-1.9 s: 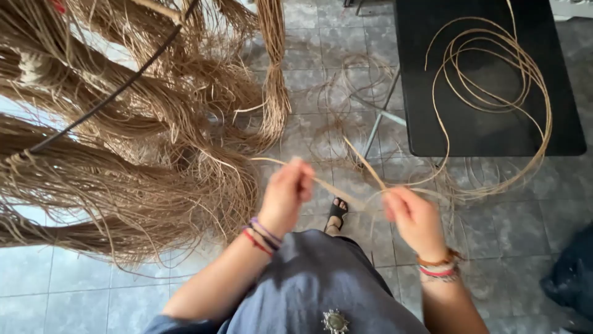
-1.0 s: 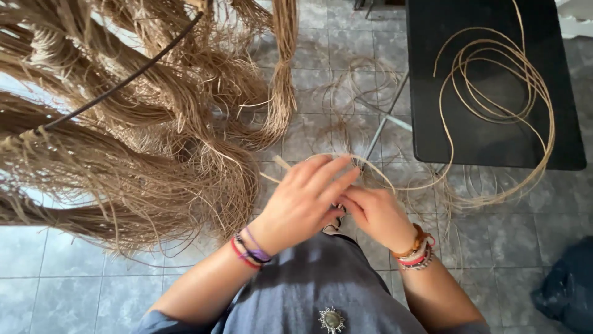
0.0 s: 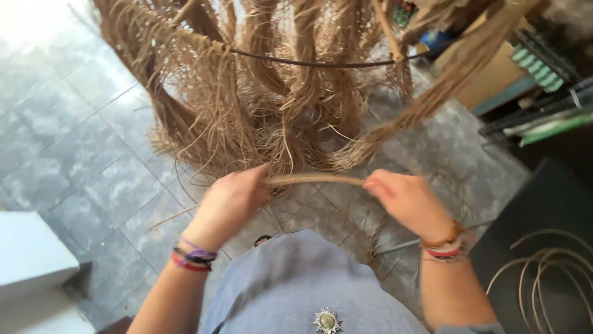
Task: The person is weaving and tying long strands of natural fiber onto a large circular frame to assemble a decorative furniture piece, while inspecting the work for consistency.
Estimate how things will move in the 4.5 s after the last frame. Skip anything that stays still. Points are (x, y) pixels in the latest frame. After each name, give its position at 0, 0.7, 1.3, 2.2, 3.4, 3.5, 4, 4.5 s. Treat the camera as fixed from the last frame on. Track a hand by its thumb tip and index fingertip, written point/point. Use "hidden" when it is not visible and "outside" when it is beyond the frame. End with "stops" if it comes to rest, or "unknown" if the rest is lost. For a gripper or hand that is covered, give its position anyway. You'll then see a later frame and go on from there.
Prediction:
long tan fiber strand: (320, 178) (299, 169) (284, 161) (308, 63) (317, 74) (331, 87) (323, 83) (329, 92)
left hand: (267, 192)/(268, 168) (294, 179)/(300, 164) (259, 167)/(264, 162) (276, 129)/(281, 125) (326, 90)/(323, 96) (330, 74)/(323, 74) (306, 113)/(303, 113) (312, 81)/(318, 71)
right hand: (370, 184)/(372, 189) (301, 166)/(303, 166) (307, 161)/(309, 161) (330, 55)/(318, 54) (325, 113)/(329, 110) (328, 99)/(332, 91) (332, 104)/(327, 116) (330, 107)/(326, 121)

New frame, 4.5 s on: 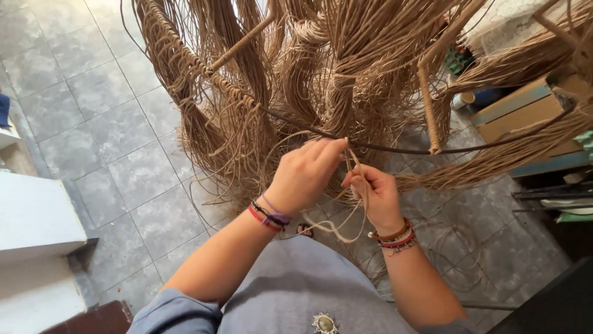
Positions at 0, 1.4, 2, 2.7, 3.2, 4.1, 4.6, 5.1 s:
long tan fiber strand: (354, 162) (349, 151) (348, 150) (342, 153) (325, 146) (316, 132) (307, 145) (311, 150)
left hand: (338, 153)/(346, 144) (339, 160)/(328, 153) (312, 147)/(304, 132) (260, 172)/(259, 169) (294, 120)/(317, 150) (272, 43)/(281, 87) (268, 149)/(269, 183) (266, 146)/(268, 181)
right hand: (353, 176)/(346, 185) (346, 178)/(347, 186) (349, 174)/(350, 187) (338, 178)/(332, 184) (339, 159)/(340, 157) (330, 171)/(318, 170) (314, 181)/(312, 185) (335, 132)/(341, 140)

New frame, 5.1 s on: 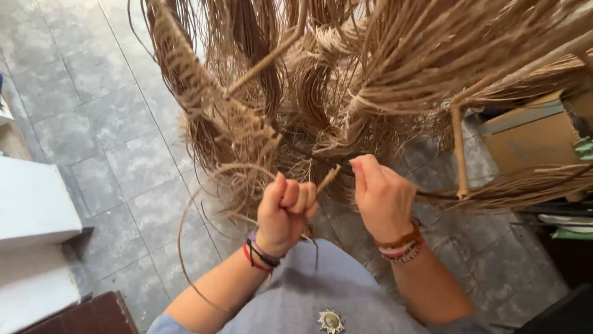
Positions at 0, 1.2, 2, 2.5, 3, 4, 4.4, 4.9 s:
left hand: (280, 174)/(279, 209) (347, 317)/(356, 327) outside outside outside outside outside outside
right hand: (353, 162)/(358, 170) outside/(341, 316) outside outside outside outside outside outside

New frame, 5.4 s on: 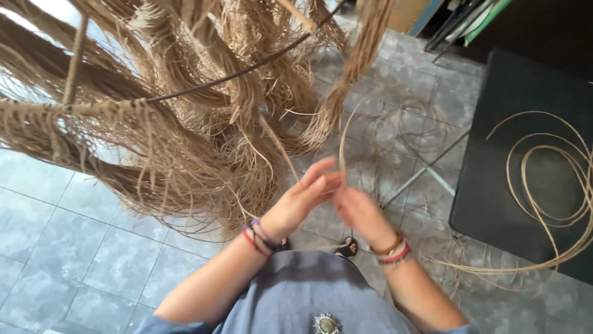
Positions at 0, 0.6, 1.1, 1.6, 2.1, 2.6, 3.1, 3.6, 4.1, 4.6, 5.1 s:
long tan fiber strand: (341, 176) (313, 213) (308, 166) (285, 188) (277, 194) (315, 192) (296, 195) (270, 190) (259, 155) (241, 130) (231, 131)
left hand: (323, 179)/(333, 161) (329, 206)/(328, 220) (289, 182)/(307, 171) (300, 183)/(328, 179) (305, 183)/(325, 203) (290, 198)/(293, 195) (275, 210)/(272, 205) (240, 213)/(240, 210) (221, 184)/(228, 186) (206, 156)/(208, 152) (177, 160)/(183, 154)
right hand: (339, 192)/(334, 206) (315, 165)/(302, 153) (323, 178)/(315, 185) (316, 201)/(306, 211) (317, 213)/(315, 217) (339, 196)/(337, 201) (318, 191)/(318, 195) (300, 179)/(306, 186) (291, 129)/(292, 135) (274, 108)/(286, 115) (282, 108)/(287, 118)

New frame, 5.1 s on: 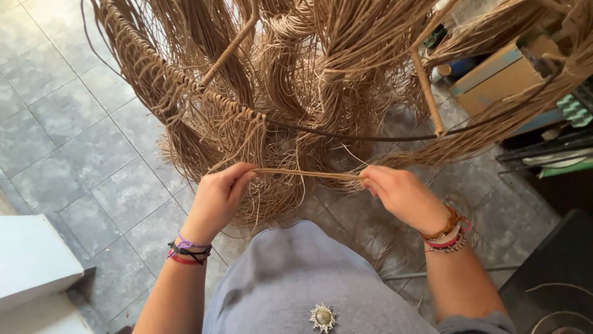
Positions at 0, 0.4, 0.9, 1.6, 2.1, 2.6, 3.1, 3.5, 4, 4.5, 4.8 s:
long tan fiber strand: (310, 173) (338, 177) (326, 129) (348, 142) (347, 151) (342, 152) (344, 151) (346, 152) (344, 161) (339, 148) (337, 154)
left hand: (252, 174)/(258, 170) (280, 197)/(278, 170) (324, 151)/(326, 120) (353, 167)/(350, 168) (336, 165)/(339, 162) (305, 169)/(303, 147) (335, 147)/(329, 147) (349, 187)/(333, 143) (332, 153)/(344, 137) (294, 137)/(305, 128) (331, 155)/(339, 134)
right hand: (366, 178)/(364, 187) (370, 167)/(360, 169) (337, 129)/(337, 130) (351, 178)/(355, 176) (351, 170)/(342, 176) (348, 172)/(344, 175) (352, 171)/(349, 174) (352, 170)/(344, 178) (345, 169)/(340, 179) (347, 169)/(339, 175) (338, 171)/(328, 177)

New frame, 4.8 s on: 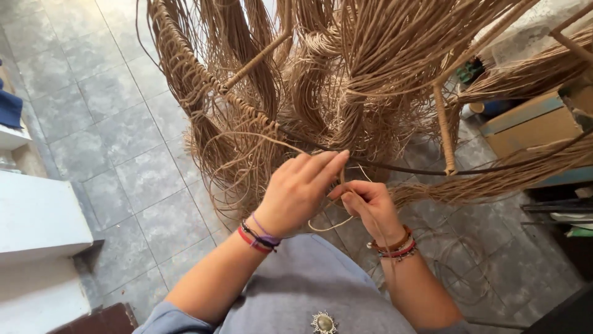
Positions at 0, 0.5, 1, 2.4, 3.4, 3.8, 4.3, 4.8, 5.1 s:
long tan fiber strand: (343, 173) (335, 173) (321, 179) (315, 160) (279, 212) hidden hidden hidden hidden
left hand: (336, 174)/(346, 155) (273, 161)/(283, 148) (306, 148)/(318, 178) (275, 159)/(270, 195) (254, 201)/(281, 176) outside outside outside outside
right hand: (342, 191)/(332, 195) (332, 198)/(321, 198) (336, 183)/(331, 176) (327, 185)/(331, 159) (324, 206)/(327, 179) outside outside outside outside

